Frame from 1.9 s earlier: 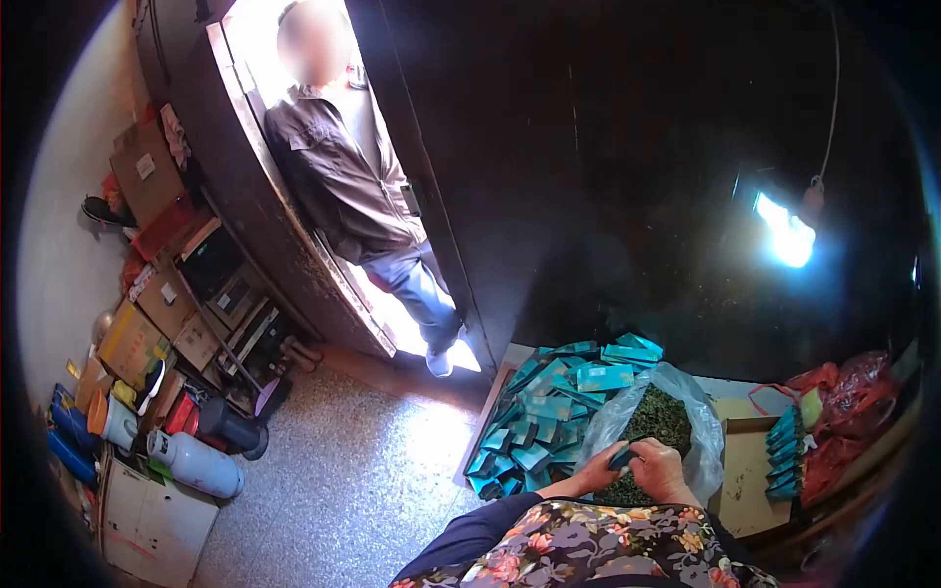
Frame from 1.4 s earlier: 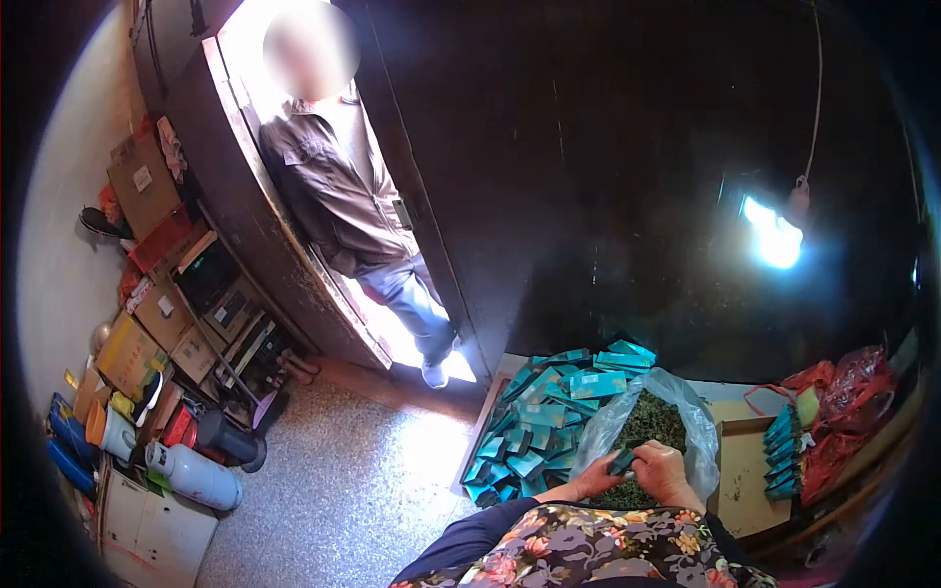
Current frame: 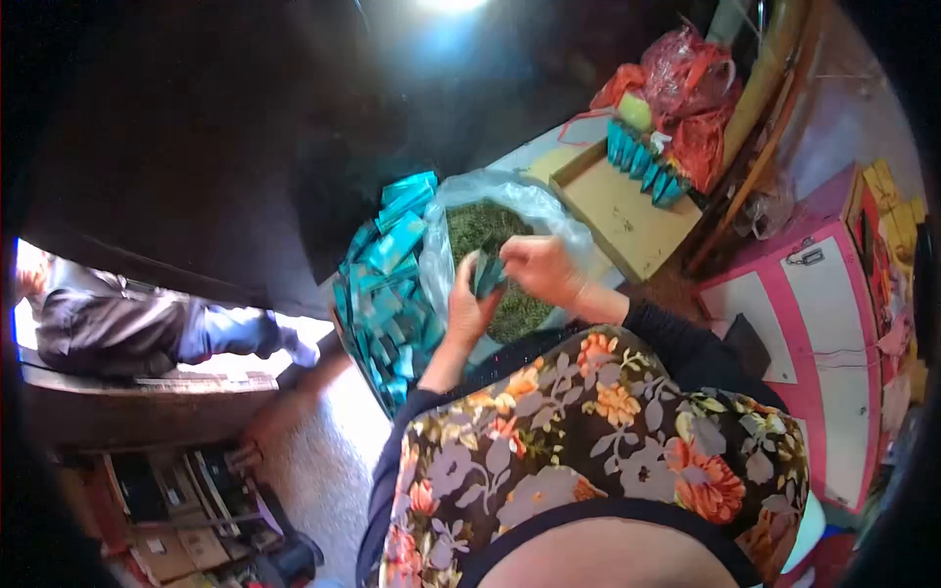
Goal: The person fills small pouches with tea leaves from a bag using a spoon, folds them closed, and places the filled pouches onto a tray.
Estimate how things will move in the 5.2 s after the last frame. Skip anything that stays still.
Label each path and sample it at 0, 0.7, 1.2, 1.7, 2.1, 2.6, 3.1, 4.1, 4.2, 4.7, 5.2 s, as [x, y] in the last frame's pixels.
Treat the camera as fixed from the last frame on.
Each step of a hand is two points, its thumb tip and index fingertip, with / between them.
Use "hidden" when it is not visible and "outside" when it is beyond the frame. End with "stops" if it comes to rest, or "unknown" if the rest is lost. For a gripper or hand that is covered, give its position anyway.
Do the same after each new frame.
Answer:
teal tea pouch: [487, 275] [566, 224] [579, 239] [555, 255] [536, 239] [652, 201] [684, 208] [682, 204] stops
left hand: [503, 286]/[477, 254] [565, 249]/[536, 204] [588, 268]/[588, 236] [561, 280]/[572, 262] [542, 258]/[539, 245] [545, 269]/[543, 245] [557, 280]/[555, 266] [561, 286]/[559, 275] [561, 286]/[559, 275] [540, 296]/[537, 285] [404, 215]/[401, 213]
right hand: [508, 262]/[507, 260] [598, 222]/[596, 219] [608, 227]/[604, 220] [587, 232]/[578, 228] [568, 231]/[558, 219] [678, 197]/[677, 195] [697, 200]/[697, 203] [692, 203]/[693, 192] [695, 204]/[694, 191] [697, 200]/[701, 180] [689, 223]/[693, 191]

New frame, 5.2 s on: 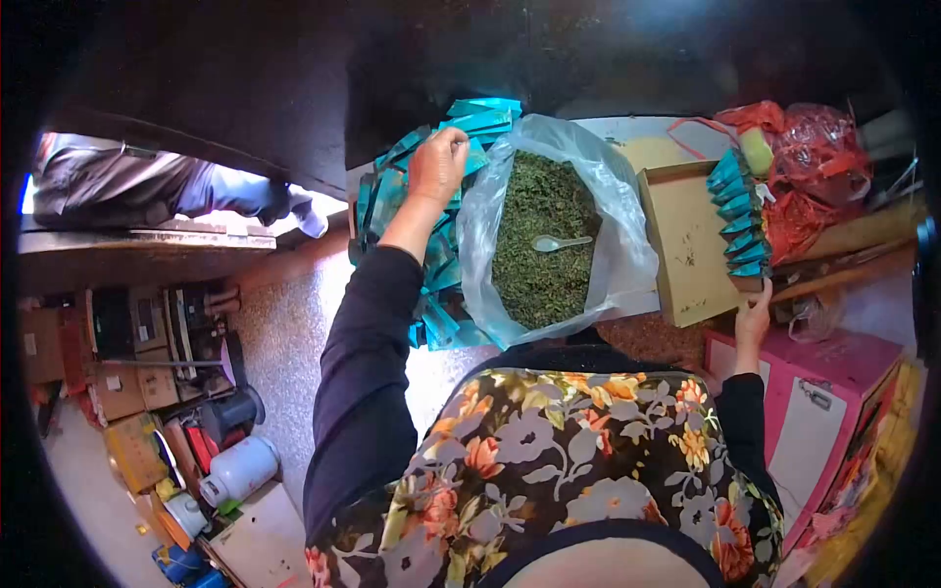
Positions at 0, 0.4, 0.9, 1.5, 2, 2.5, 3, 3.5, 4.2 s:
teal tea pouch: hidden [480, 106] [475, 109] [492, 177] [507, 243] [492, 280] [467, 282] [461, 286] [478, 296]
left hand: [464, 144]/[461, 140] [451, 100]/[452, 102] [441, 118]/[443, 117] [453, 229]/[450, 223] [504, 300]/[486, 237] [515, 311]/[496, 262] [493, 314]/[466, 268] [479, 315]/[456, 284] [488, 322]/[461, 288]
right hand: [747, 302]/[769, 277] [746, 350]/[761, 318] [741, 326]/[752, 297] [582, 197]/[577, 163] [527, 263]/[526, 260] [550, 246]/[538, 229] [572, 247]/[569, 246] [568, 236]/[571, 237] [552, 243]/[546, 245]

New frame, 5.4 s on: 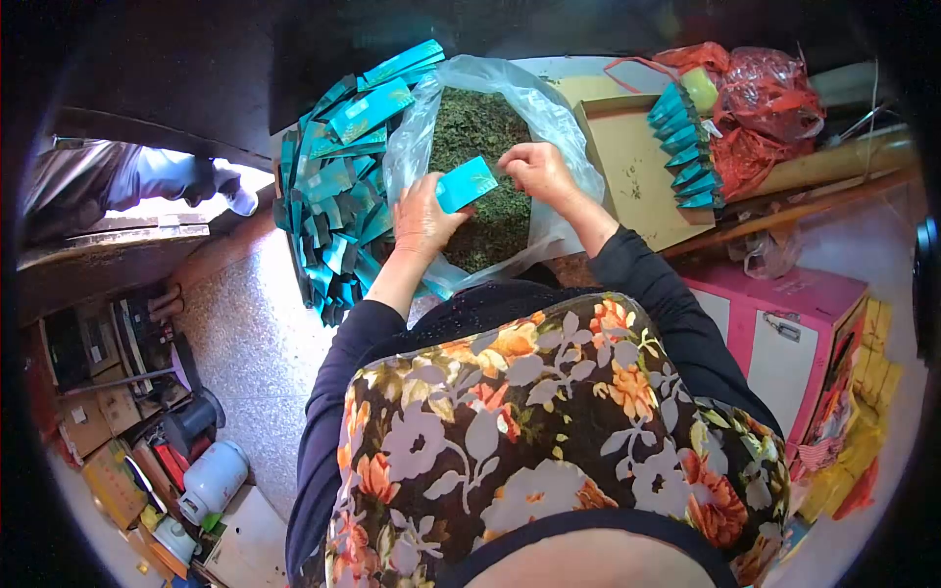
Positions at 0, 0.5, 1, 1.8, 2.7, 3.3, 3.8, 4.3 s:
teal tea pouch: [466, 184] [469, 190] [445, 215] [453, 206] [455, 203] [446, 225] [458, 212] [463, 189]
clear plastic spoon: [500, 169] [485, 173] [499, 175] [507, 154] [468, 173] [475, 188] [508, 159] [474, 168]
left hand: [468, 212]/[443, 178] [482, 218]/[457, 184] [464, 240]/[438, 210] [471, 234]/[445, 202] [474, 231]/[448, 196] [464, 251]/[439, 215] [476, 238]/[453, 203] [481, 216]/[453, 183]
right hand: [511, 166]/[499, 166] [514, 178]/[503, 173] [514, 177]/[514, 178] [526, 147]/[515, 149] [499, 175]/[489, 170] [483, 176]/[479, 180] [532, 152]/[516, 153] [488, 173]/[492, 177]

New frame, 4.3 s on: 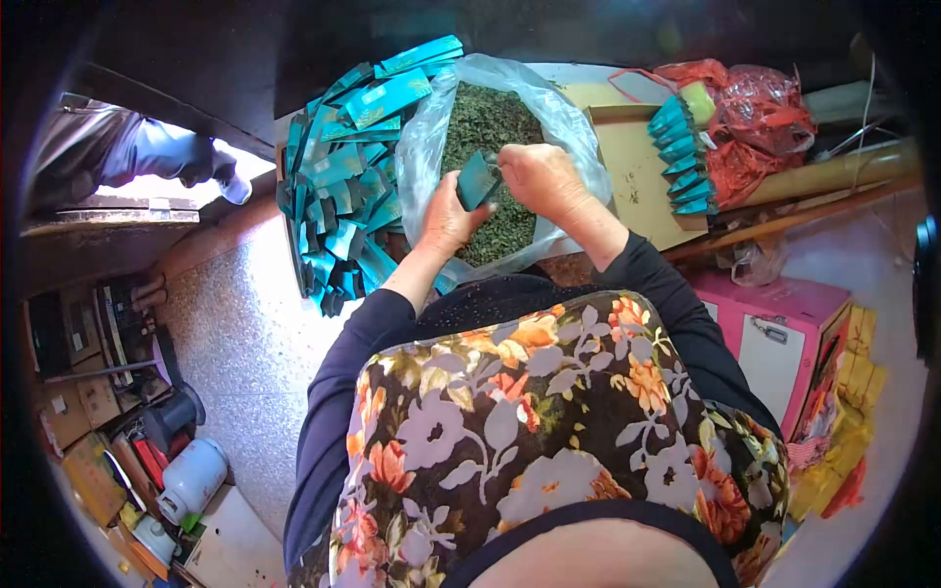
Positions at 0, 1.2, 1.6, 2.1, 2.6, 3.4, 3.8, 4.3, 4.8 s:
teal tea pouch: [476, 181] [480, 177] [469, 185] [472, 187] [455, 201] [445, 183] [471, 161] [485, 154] [549, 171]
left hand: [493, 209]/[466, 175] [491, 201]/[467, 169] [493, 210]/[468, 170] [494, 213]/[475, 168] [485, 233]/[457, 179] [404, 218]/[337, 148] [494, 201]/[472, 134] [503, 189]/[485, 135] [557, 207]/[550, 152]
right hand: [509, 164]/[512, 168] [518, 156]/[519, 158] [531, 160]/[521, 147] [498, 195]/[486, 179] [484, 198]/[481, 199] [479, 172]/[477, 174] [505, 171]/[503, 171] [525, 159]/[516, 141] [587, 187]/[588, 186]

